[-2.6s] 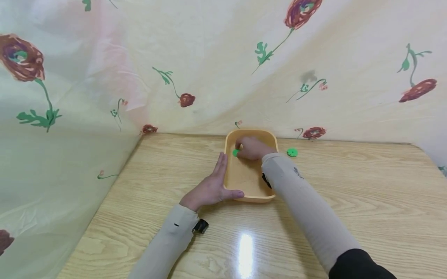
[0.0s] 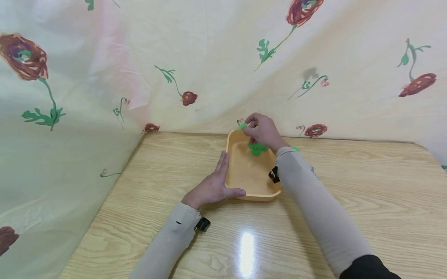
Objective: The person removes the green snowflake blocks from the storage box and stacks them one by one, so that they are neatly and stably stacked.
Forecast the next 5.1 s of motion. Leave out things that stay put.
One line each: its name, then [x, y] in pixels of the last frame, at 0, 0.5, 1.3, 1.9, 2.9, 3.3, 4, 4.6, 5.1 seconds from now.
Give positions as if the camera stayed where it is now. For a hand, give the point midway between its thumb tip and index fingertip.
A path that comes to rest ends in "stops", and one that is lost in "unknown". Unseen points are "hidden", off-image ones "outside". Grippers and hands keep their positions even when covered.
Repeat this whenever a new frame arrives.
green snowflake block: [242, 126] [267, 117] [279, 140] [292, 135] [296, 148] stops
right hand: [250, 126] [275, 118] [287, 140] [301, 137] [305, 149] [305, 150] [304, 150] [303, 131] [280, 114]

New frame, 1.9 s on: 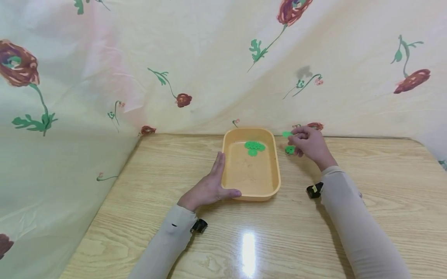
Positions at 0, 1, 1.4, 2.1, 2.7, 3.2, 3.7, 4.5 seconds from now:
green snowflake block: [287, 134] [292, 147] stops
green snowflake block: [253, 153] [253, 153] [253, 153] [253, 153] [253, 153] [253, 153] [253, 153] [236, 152]
right hand: [297, 136] [301, 149] [301, 149] [301, 149] [299, 130] [275, 113] [252, 122] [239, 143]

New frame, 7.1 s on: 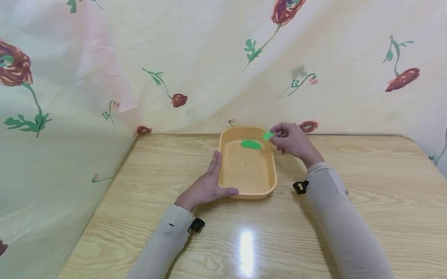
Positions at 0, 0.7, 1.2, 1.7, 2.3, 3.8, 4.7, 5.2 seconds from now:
green snowflake block: [268, 136] [271, 146] [291, 134] [290, 145] [287, 146] stops
right hand: [277, 136] [281, 148] [299, 136] [300, 146] [298, 148] [296, 140] [276, 117] [251, 119]

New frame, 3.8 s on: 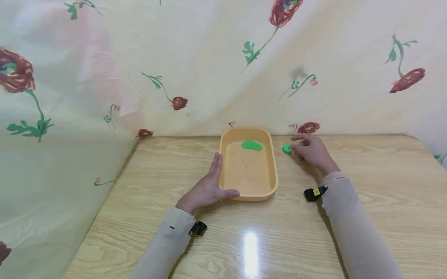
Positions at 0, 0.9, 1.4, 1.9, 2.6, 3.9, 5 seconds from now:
green snowflake block: [247, 145] [247, 145] [247, 145] [240, 146] [232, 148] [231, 148] [229, 145]
right hand: [298, 142] [276, 120] [251, 122] [247, 143] [241, 146] stops

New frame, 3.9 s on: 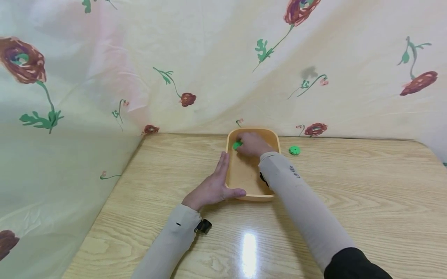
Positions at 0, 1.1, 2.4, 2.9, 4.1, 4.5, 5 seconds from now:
green snowflake block: hidden [238, 141] [259, 118] [276, 132] [280, 143] [283, 139] [300, 144]
right hand: [243, 145] [244, 143] [270, 121] [287, 134] [289, 146] [292, 141] [309, 145]

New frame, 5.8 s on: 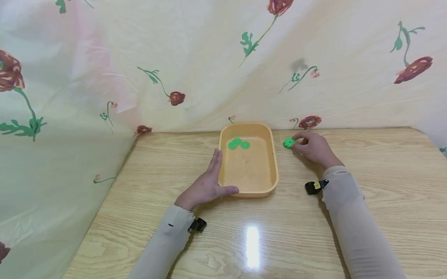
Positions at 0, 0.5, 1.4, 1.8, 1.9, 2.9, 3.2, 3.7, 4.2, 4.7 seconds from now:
green snowflake block: [245, 145] [245, 145] [245, 145] [245, 145] [245, 145] [245, 145] [245, 145] [243, 144] [240, 133] [243, 112]
right hand: [300, 143] [300, 143] [297, 135] [286, 123] [279, 119] [245, 135] [250, 142] [250, 146] [248, 136] [251, 111]

